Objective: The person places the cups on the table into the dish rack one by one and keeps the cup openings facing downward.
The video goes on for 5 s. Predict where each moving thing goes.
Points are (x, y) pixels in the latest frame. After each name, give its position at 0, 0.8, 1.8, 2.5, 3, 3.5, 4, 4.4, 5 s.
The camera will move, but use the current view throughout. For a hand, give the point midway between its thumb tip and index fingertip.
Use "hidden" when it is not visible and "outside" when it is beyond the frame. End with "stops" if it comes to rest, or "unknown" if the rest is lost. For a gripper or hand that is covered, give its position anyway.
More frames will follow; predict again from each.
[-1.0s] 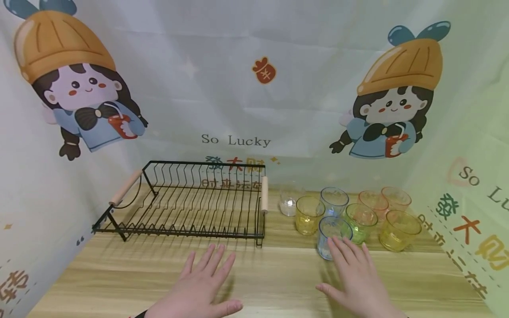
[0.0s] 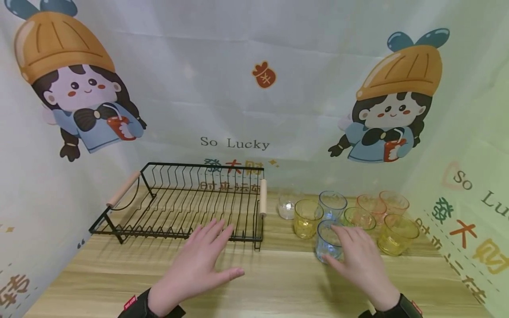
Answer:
blue glass cup: (331, 241) (331, 241) (327, 241) (317, 225) (306, 218) (295, 216) (288, 216) (286, 217) (284, 215)
left hand: (234, 239) (237, 232) (243, 226) (251, 224) (254, 221) (259, 218) (262, 214) (265, 213) (266, 213)
right hand: (315, 235) (313, 238) (315, 241) (308, 231) (299, 226) (292, 226) (289, 227) (289, 226) (287, 224)

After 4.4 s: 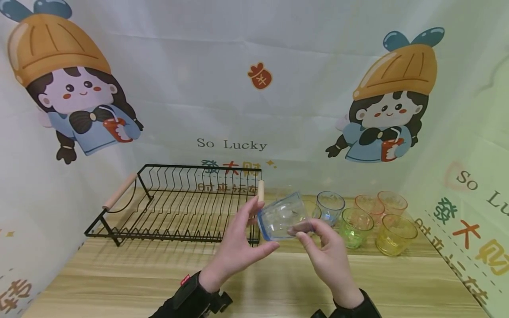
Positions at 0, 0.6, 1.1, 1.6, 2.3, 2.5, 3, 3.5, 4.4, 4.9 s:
blue glass cup: (283, 217) (281, 216) (272, 213) (258, 209) (237, 204) (232, 201) (215, 192) (201, 184) (180, 173) (173, 170)
left hand: (263, 214) (264, 213) (256, 210) (243, 205) (225, 199) (220, 196) (206, 185) (192, 175) (175, 161) (170, 158)
right hand: (287, 226) (285, 224) (286, 222) (301, 222) (311, 224) (313, 225) (321, 229) (325, 231) (329, 230) (336, 228)

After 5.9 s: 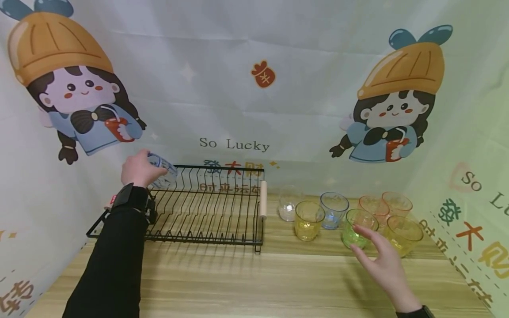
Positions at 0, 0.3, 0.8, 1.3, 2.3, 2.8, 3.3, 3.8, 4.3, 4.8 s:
blue glass cup: (161, 171) (160, 173) (161, 179) (161, 185) stops
left hand: (159, 160) (158, 163) (161, 175) (160, 179) (160, 178) (163, 174) (174, 167) (186, 166) (196, 173) (208, 184)
right hand: (339, 231) (340, 231) (345, 235) (351, 236) (352, 234) (349, 227) (350, 225) (348, 223) stops

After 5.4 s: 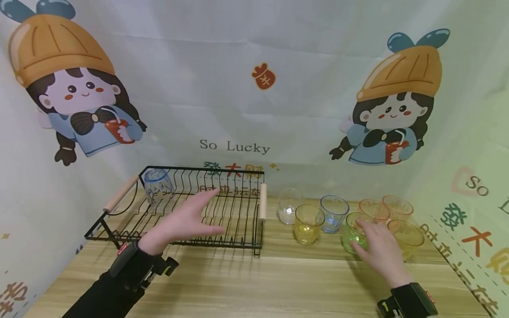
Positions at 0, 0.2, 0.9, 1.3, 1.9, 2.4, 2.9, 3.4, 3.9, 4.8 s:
green glass cup: (357, 232) (357, 232) (358, 233) (357, 233) (352, 229) (337, 221) (320, 220) (308, 218) (299, 216) (287, 221)
left hand: (218, 204) (221, 209) (233, 215) (241, 214) (248, 214) (253, 212) (258, 213) (262, 215) (269, 216) (272, 217)
right hand: (341, 226) (341, 229) (343, 235) (343, 236) (339, 235) (328, 230) (313, 227) (303, 226) (297, 227) (288, 233)

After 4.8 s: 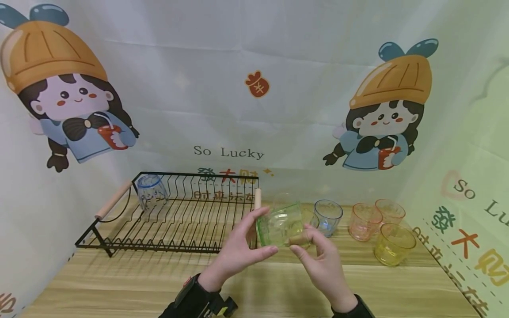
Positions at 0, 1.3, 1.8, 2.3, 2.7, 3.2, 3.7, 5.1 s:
green glass cup: (281, 225) (267, 221) (255, 222) (243, 221) (233, 216) (221, 211) (211, 205) (196, 185)
left hand: (266, 222) (251, 215) (242, 214) (233, 213) (223, 207) (214, 201) (205, 195) (190, 176)
right hand: (283, 238) (288, 230) (292, 231) (298, 230) (301, 230) (303, 230) (310, 232) (338, 232)

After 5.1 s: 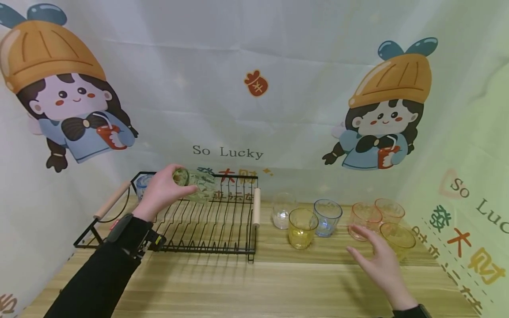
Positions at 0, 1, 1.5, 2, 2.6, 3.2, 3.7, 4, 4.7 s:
green glass cup: (195, 185) (185, 185) (181, 189) stops
left hand: (189, 176) (184, 175) (179, 178) (178, 182) (181, 185) (179, 185) (181, 181) (181, 179) (185, 174)
right hand: (336, 232) (349, 237) (355, 238) (358, 235) (361, 234) (364, 232) (367, 230) stops

